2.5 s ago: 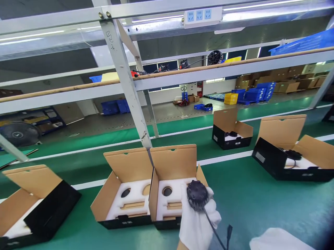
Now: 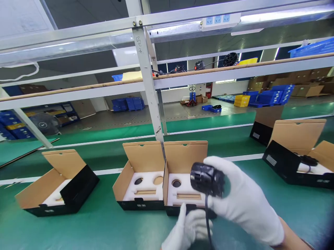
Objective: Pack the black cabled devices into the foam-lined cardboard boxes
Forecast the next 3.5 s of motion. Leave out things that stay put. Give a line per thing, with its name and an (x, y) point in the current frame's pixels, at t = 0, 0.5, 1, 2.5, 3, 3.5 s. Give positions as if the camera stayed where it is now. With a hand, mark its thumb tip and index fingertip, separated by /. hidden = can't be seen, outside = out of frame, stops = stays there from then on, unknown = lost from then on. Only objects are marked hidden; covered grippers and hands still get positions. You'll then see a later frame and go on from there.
black round cabled device: (207, 180) (197, 179) (198, 181) (209, 177) (206, 178) hidden
right hand: (200, 189)/(199, 165) (196, 180)/(197, 177) (189, 177)/(186, 172) (206, 156)/(205, 154) (199, 175)/(196, 175) (190, 170)/(191, 169)

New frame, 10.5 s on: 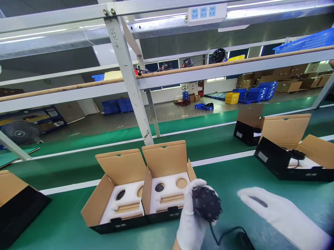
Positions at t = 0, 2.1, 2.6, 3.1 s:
black round cabled device: (207, 203) (175, 178) (162, 208) (171, 193)
right hand: (241, 200)/(235, 193) (177, 181)/(175, 178) unknown

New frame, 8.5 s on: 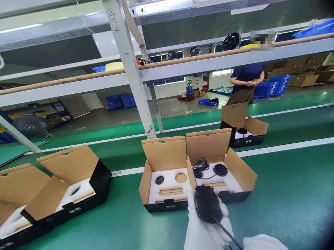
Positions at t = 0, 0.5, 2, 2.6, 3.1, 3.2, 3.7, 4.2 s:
black round cabled device: (208, 204) (211, 205) (216, 210) (225, 218) (234, 223) (229, 222) (245, 227) (210, 225)
left hand: (187, 186)/(213, 199) (195, 187)/(220, 199) (197, 189)/(230, 211) (249, 246)/(209, 196) outside/(193, 198) outside/(193, 198) outside/(195, 203) (220, 234)/(193, 198)

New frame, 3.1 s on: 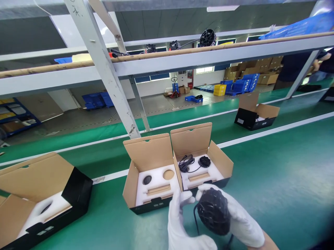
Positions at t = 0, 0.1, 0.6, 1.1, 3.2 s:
black round cabled device: (204, 162) (204, 162) (204, 162) (204, 162) (181, 136)
black round cabled device: (214, 211) (209, 210) (223, 213) (193, 217) (161, 175)
foam-lined cardboard box: (199, 160) (199, 160) (199, 160) (199, 160) (178, 133)
left hand: (213, 246)/(178, 193) (217, 245)/(179, 193) outside/(179, 199) (203, 223)/(178, 193) (115, 203)/(121, 196)
right hand: (228, 203)/(201, 187) (221, 210)/(197, 189) (241, 206)/(206, 189) (198, 211)/(185, 190) (181, 145)/(182, 143)

